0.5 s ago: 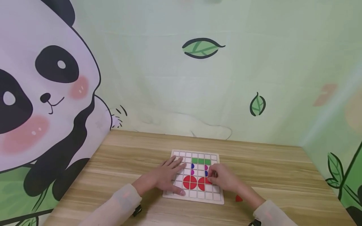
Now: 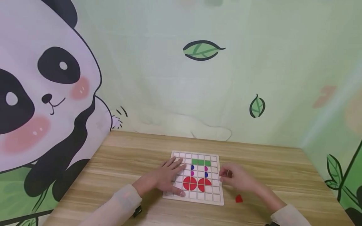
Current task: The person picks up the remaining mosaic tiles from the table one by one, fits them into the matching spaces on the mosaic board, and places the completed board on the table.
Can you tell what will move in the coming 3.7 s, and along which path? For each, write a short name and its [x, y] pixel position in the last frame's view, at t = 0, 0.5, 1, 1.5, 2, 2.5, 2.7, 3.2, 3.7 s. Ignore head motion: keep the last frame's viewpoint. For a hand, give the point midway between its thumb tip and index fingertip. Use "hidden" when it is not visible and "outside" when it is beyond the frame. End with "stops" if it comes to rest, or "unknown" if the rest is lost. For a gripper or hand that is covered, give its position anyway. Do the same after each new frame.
red quarter-circle mosaic tile: [239, 199] [239, 199] [239, 199] [239, 199] [239, 200] [237, 198] [233, 191] [217, 184] [209, 188]
right hand: [215, 174] [230, 186] [232, 190] [233, 190] [233, 191] [232, 190] [228, 185] [213, 178] [206, 182]

